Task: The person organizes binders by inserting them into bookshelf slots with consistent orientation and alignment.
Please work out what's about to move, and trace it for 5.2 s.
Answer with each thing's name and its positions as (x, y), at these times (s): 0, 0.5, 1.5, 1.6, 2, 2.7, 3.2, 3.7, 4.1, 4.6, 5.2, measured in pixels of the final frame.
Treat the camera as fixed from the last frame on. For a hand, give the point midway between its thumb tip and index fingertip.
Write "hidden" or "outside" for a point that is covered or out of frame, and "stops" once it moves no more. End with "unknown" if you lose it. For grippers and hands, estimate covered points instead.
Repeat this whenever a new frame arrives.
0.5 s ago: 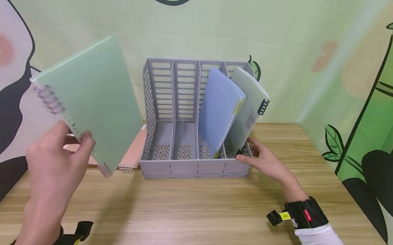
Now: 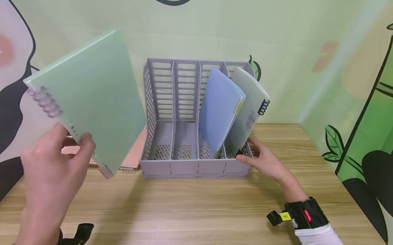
mint green binder notebook: (95, 99) (102, 101) (128, 106) (132, 105) (142, 102) (156, 94) (158, 94) (161, 94) (162, 94) (171, 92) (177, 97)
left hand: (91, 129) (96, 132) (118, 132) (121, 131) (131, 129) (144, 117) (147, 116) (151, 115) (153, 115) (161, 111) (166, 113)

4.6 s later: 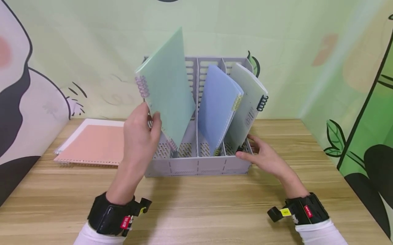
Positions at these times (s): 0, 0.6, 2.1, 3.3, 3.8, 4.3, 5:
mint green binder notebook: (168, 91) (174, 95) (185, 110) (185, 110) (191, 110) stops
left hand: (158, 110) (164, 112) (174, 126) (179, 125) (186, 127) (189, 129) (190, 131)

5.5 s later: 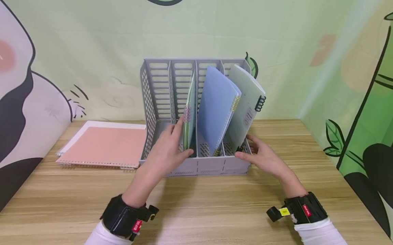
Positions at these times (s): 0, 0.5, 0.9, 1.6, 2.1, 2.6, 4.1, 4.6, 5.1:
mint green binder notebook: (190, 112) (181, 111) (175, 113) stops
left hand: (187, 132) (179, 134) (169, 133) (160, 130) (147, 129) (133, 132) (117, 155) (114, 160) (115, 161)

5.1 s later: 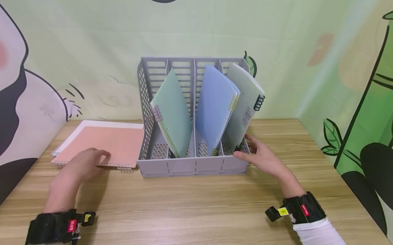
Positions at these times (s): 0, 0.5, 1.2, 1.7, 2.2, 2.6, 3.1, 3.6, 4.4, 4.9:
peach pink binder notebook: (102, 144) (102, 144) (101, 144) (101, 144) (101, 143) (100, 141) (99, 138) (104, 136) (108, 124) (102, 117)
left hand: (112, 161) (113, 160) (112, 158) (112, 159) (112, 154) (112, 152) (109, 149) (107, 144) (104, 139) (100, 136)

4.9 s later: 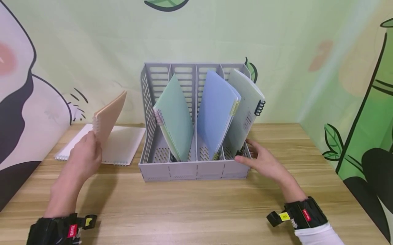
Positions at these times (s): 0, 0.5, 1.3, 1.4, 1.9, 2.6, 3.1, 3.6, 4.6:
peach pink binder notebook: (107, 120) (103, 119) (99, 117) (99, 117) (98, 117) (98, 118) (94, 118) (88, 119) (87, 119)
left hand: (103, 139) (101, 138) (100, 133) (99, 132) (98, 131) (94, 134) (91, 136) (87, 137) (88, 135)

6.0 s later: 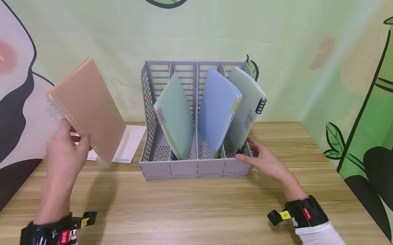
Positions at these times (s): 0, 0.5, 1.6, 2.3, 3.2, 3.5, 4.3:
peach pink binder notebook: (89, 109) (91, 106) (91, 103) (82, 95) (87, 91) (98, 92) (116, 93)
left hand: (91, 127) (92, 125) (90, 123) (85, 125) (93, 127) (103, 127) (119, 121)

